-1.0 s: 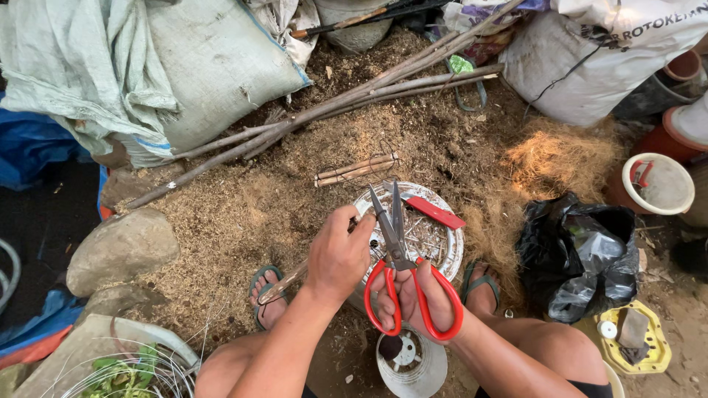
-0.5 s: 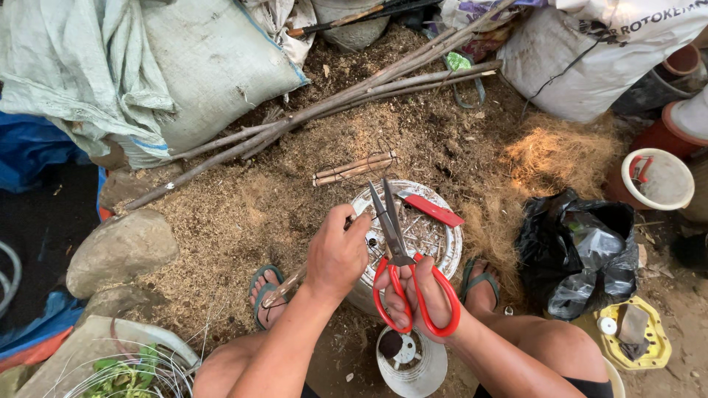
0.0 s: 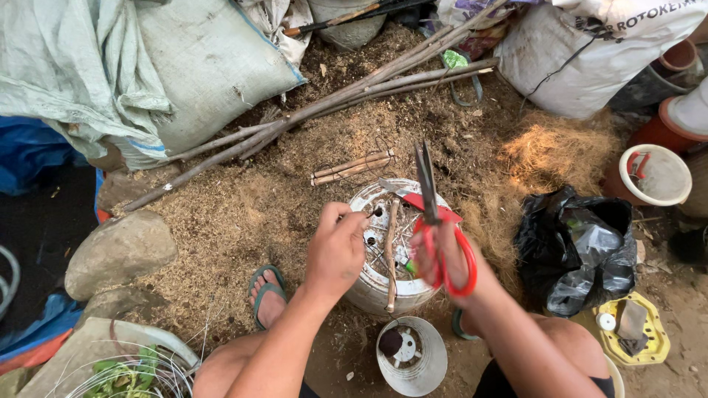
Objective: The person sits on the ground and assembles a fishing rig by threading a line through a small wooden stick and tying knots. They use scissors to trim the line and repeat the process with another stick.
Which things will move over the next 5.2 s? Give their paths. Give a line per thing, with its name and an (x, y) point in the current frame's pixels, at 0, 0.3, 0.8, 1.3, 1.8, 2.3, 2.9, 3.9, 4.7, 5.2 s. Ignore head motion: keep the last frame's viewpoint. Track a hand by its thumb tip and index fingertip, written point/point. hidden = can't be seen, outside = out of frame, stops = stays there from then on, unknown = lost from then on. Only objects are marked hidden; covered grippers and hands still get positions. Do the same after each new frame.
red-handled scissors: (436, 224) (430, 216) (422, 223) stops
green lighter: (408, 266) (408, 266) (402, 269) (436, 211) (410, 238) (403, 240) (404, 243) (422, 228) (421, 240) (410, 235)
short wooden stick bundle tied with black line: hidden hidden hidden (253, 318) (243, 295) (242, 294) (242, 295) (244, 299) (254, 312) (251, 300)
left hand: (362, 225)/(365, 219) (361, 221)/(358, 220) (366, 228)/(363, 228) (380, 253)/(379, 254) (376, 261)/(370, 262) (375, 264)/(371, 263) (374, 263)/(371, 264) (376, 263)/(369, 265) (377, 249)/(371, 251) (379, 251)/(375, 250)
right hand: (443, 221)/(413, 245) (439, 230)/(454, 221) (414, 268)/(418, 253) (438, 232)/(431, 220) (409, 233)/(399, 251) (407, 237)/(399, 253) (404, 244)/(400, 259) (426, 229)/(403, 247) (417, 235)/(403, 250) (414, 233)/(404, 242)

